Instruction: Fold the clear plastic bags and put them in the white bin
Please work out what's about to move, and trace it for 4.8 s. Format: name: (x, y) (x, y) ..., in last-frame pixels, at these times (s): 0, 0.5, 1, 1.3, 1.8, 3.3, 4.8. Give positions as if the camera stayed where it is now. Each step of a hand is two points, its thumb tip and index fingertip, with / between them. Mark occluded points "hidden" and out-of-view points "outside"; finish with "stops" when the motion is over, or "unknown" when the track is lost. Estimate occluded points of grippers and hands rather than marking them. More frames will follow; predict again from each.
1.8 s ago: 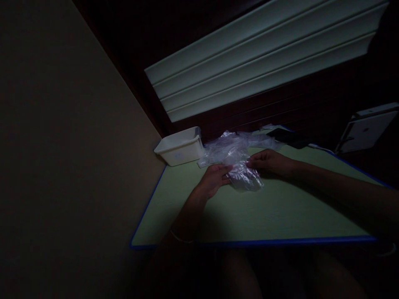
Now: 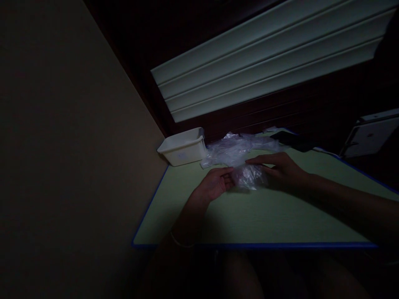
clear plastic bag: (248, 177) (247, 173) (247, 178) (253, 180) (253, 178) (255, 183) (255, 184)
left hand: (232, 169)/(234, 169) (228, 160)/(241, 166) (231, 172)/(237, 169) (232, 174)/(239, 177) (241, 190)/(236, 171) (237, 166)/(231, 172) (238, 165)/(238, 169)
right hand: (256, 168)/(246, 163) (252, 160)/(247, 158) (251, 168)/(244, 160) (249, 167)/(247, 170) (250, 167)/(253, 173) (248, 173)/(254, 179) (248, 172)/(251, 177)

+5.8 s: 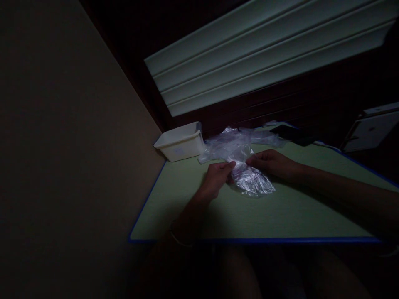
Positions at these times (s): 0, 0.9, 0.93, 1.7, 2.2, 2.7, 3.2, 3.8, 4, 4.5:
clear plastic bag: (251, 179) (250, 176) (250, 176) (249, 178) (247, 178) (247, 176) (249, 174) (245, 168) stops
left hand: (236, 162)/(236, 171) (238, 170)/(237, 172) (238, 170)/(237, 172) (241, 167)/(240, 168) (239, 165)/(237, 166) (238, 165)/(237, 166) (229, 159)/(236, 165) (237, 161)/(233, 161) (237, 162)/(234, 160) (238, 163)/(236, 163)
right hand: (245, 163)/(248, 170) (249, 162)/(244, 163) (249, 162)/(244, 163) (247, 162)/(248, 168) (247, 164)/(241, 166) (248, 166)/(242, 165) (253, 166)/(245, 165) (252, 152)/(246, 157) (249, 157)/(248, 161) (249, 160)/(248, 160)

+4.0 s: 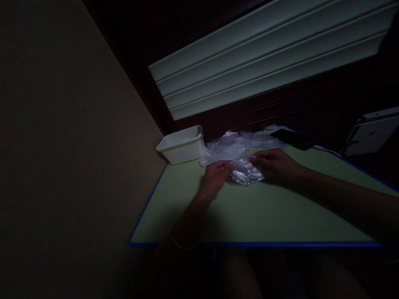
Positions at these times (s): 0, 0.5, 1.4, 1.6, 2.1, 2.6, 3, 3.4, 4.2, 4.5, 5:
clear plastic bag: (246, 172) (246, 172) (247, 169) (247, 167) (250, 172) (252, 170) (253, 166) (250, 165) (244, 168) stops
left hand: (238, 165)/(235, 163) (239, 166)/(237, 166) (239, 164)/(237, 163) (237, 164)/(235, 163) (242, 167)/(242, 167) (242, 166)/(240, 167) (239, 162)/(243, 167) (241, 166)/(241, 170) (238, 167)/(239, 168) stops
right hand: (250, 160)/(249, 164) (249, 163)/(249, 163) (253, 153)/(251, 155) (260, 145)/(258, 147) (252, 153)/(255, 162) (253, 153)/(256, 160) (256, 147)/(258, 155) (256, 148)/(255, 162) (251, 164)/(250, 171) stops

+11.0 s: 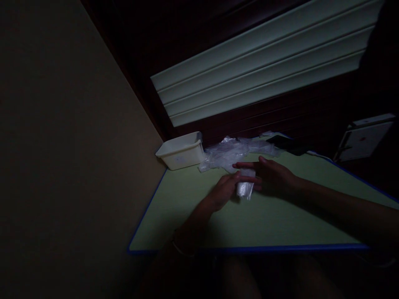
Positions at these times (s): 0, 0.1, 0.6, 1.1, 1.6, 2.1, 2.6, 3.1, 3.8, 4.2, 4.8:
clear plastic bag: (246, 184) (247, 183) (245, 182) (247, 187) (250, 180) (253, 175) (255, 170) (249, 189) (254, 174) (256, 169) hidden
left hand: (241, 170)/(259, 182) (241, 170)/(260, 183) (239, 171)/(258, 178) (240, 171)/(255, 175) (242, 172)/(262, 181) (244, 174)/(265, 185) (244, 175)/(262, 185) (239, 170)/(256, 177) (244, 175)/(263, 183) (245, 175)/(265, 186) (230, 166)/(244, 175)
right hand: (257, 156)/(234, 167) (258, 154)/(235, 165) (258, 155)/(236, 162) (256, 157)/(233, 169) (259, 150)/(236, 162) (268, 143)/(244, 157) (272, 140)/(247, 153) (254, 156)/(233, 171) (267, 142)/(242, 157) (271, 139)/(246, 153) (254, 211)/(232, 186)

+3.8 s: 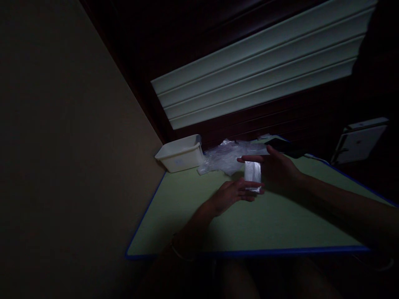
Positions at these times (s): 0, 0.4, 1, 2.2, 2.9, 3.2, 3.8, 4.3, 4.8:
clear plastic bag: (252, 176) (254, 171) hidden (236, 175) (237, 176) (245, 194) (244, 185) (245, 186) (246, 188)
left hand: (243, 177)/(262, 186) (244, 178)/(264, 188) (229, 169)/(243, 178) (229, 167)/(232, 166) (229, 167)/(231, 165) (250, 189)/(247, 188) (246, 180)/(245, 186) (242, 176)/(241, 178) (241, 176)/(241, 179)
right hand: (265, 145)/(241, 160) (269, 142)/(245, 156) (253, 214)/(232, 188) (242, 172)/(242, 170) (246, 179)/(249, 181) (250, 188)/(252, 189) (245, 177)/(246, 175) (243, 175)/(246, 176) (243, 175)/(246, 178)

